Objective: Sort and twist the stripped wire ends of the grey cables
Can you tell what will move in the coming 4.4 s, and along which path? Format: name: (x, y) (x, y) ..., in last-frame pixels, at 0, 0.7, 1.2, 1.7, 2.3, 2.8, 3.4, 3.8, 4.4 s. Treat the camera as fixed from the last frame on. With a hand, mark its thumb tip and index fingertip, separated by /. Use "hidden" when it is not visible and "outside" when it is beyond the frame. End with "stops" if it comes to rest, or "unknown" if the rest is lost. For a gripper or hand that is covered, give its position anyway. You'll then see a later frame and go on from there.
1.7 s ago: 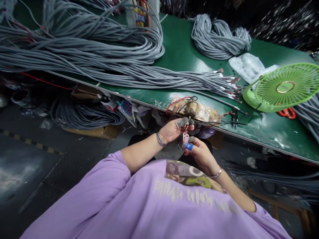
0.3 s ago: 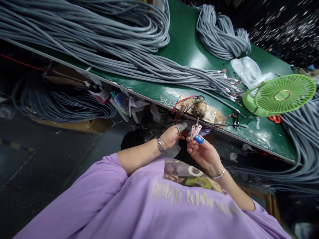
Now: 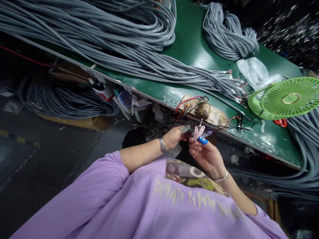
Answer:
black clamps with red-black twisted lead: (240, 123) (240, 123) (240, 123) (240, 123) (240, 123) (240, 123) (229, 117) stops
left hand: (191, 126)/(193, 132) (191, 126)/(188, 127) (197, 142)/(207, 118) (198, 139)/(207, 114) (171, 146)/(171, 142) (162, 143)/(161, 142) (139, 160)/(139, 156) (143, 160)/(144, 155) (142, 158)/(142, 153)
right hand: (200, 139)/(197, 138) (198, 134)/(194, 134) (200, 133)/(197, 135) (203, 131)/(197, 132) (206, 144)/(203, 143) (204, 144)/(201, 143) (228, 116)/(229, 112) stops

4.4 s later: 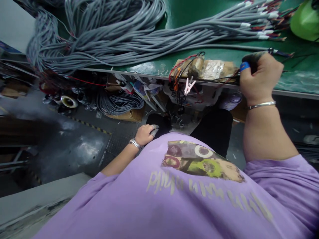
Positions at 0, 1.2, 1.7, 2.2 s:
pair of grey cables with stripped ends: hidden (173, 47) outside outside
black clamps with red-black twisted lead: (249, 65) (258, 63) (259, 62) (255, 63)
left hand: (156, 130)/(157, 128) (174, 55)/(175, 48) outside outside
right hand: (242, 64)/(245, 60) (240, 69)/(238, 66) (238, 70)/(235, 67) (237, 70)/(234, 69)

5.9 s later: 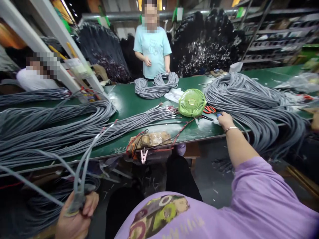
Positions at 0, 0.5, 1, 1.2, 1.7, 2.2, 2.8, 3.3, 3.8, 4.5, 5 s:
pair of grey cables with stripped ends: (79, 196) (83, 198) (87, 199) (97, 204) (106, 231) (128, 209) (100, 208) (115, 196) (111, 205) (128, 192) (133, 183)
black clamps with red-black twisted lead: (212, 118) (210, 115) (176, 135) stops
right hand: (218, 117)/(217, 116) (213, 114)/(210, 111) (224, 113)/(222, 110) (193, 141)/(191, 136) (127, 191)/(129, 190) (129, 213)/(128, 200) (161, 181)/(162, 178) (164, 192)/(163, 192) (164, 194)/(162, 193) (136, 189)/(138, 185) (135, 180)/(140, 175)

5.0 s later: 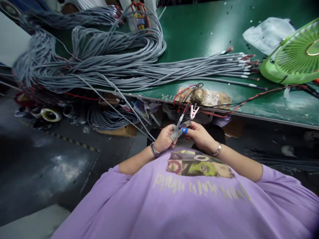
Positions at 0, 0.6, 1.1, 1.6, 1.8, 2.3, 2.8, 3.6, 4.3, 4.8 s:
pair of grey cables with stripped ends: (176, 132) (168, 133) (174, 137) (171, 136) (173, 135) (175, 135) (173, 134) (170, 134) (168, 132) (167, 132)
left hand: (183, 132)/(179, 133) (174, 130)/(172, 131) (182, 135)/(175, 136) (179, 132)/(174, 134) (182, 134)/(176, 134) (182, 133)/(177, 135) (181, 131)/(176, 133) (177, 131)/(173, 133) (174, 128)/(171, 131) (176, 129)/(170, 131)

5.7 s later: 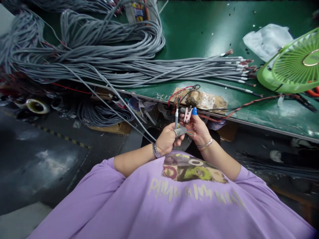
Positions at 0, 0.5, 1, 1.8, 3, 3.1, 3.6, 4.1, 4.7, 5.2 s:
pair of grey cables with stripped ends: (177, 130) (177, 130) (174, 134) (175, 131) (173, 130) (173, 130) (174, 131) (175, 130) (173, 132) (172, 139)
left hand: (188, 128)/(182, 130) (188, 129)/(182, 130) (185, 131)/(178, 134) (186, 129)/(180, 131) (183, 128)/(177, 130) (183, 128)/(177, 131) (185, 128)/(178, 131) (185, 127)/(179, 130) (183, 129)/(176, 132) (181, 138)/(175, 140)
right hand: (193, 105)/(184, 113) (195, 105)/(184, 114) (194, 107)/(183, 115) (194, 104)/(186, 113) (195, 105)/(186, 114) (194, 106)/(185, 114) (192, 104)/(186, 112) (192, 104)/(185, 110) (199, 107)/(185, 114) (182, 135)/(181, 135)

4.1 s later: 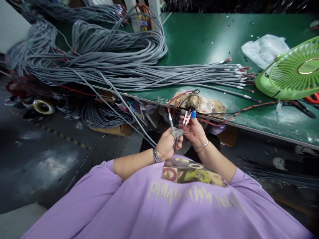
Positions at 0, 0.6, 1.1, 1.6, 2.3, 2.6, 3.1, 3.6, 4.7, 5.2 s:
pair of grey cables with stripped ends: (174, 132) (172, 134) (172, 141) (172, 143) (169, 140) (168, 137) (169, 138) (167, 137) (175, 133) (176, 132)
left hand: (185, 130)/(178, 133) (183, 132)/(176, 135) (180, 140)/(175, 142) (181, 142)/(176, 143) (177, 137)/(173, 139) (177, 135)/(172, 137) (178, 135)/(173, 137) (176, 133)/(172, 136) (185, 131)/(179, 133) (186, 131)/(181, 131)
right hand: (192, 108)/(185, 113) (198, 111)/(184, 118) (181, 137)/(181, 138) (181, 135)/(179, 137) (172, 135)/(176, 135) (178, 131)/(180, 134) (178, 132)/(181, 134) (175, 131)/(179, 134) (193, 112)/(184, 120) (195, 107)/(184, 117)

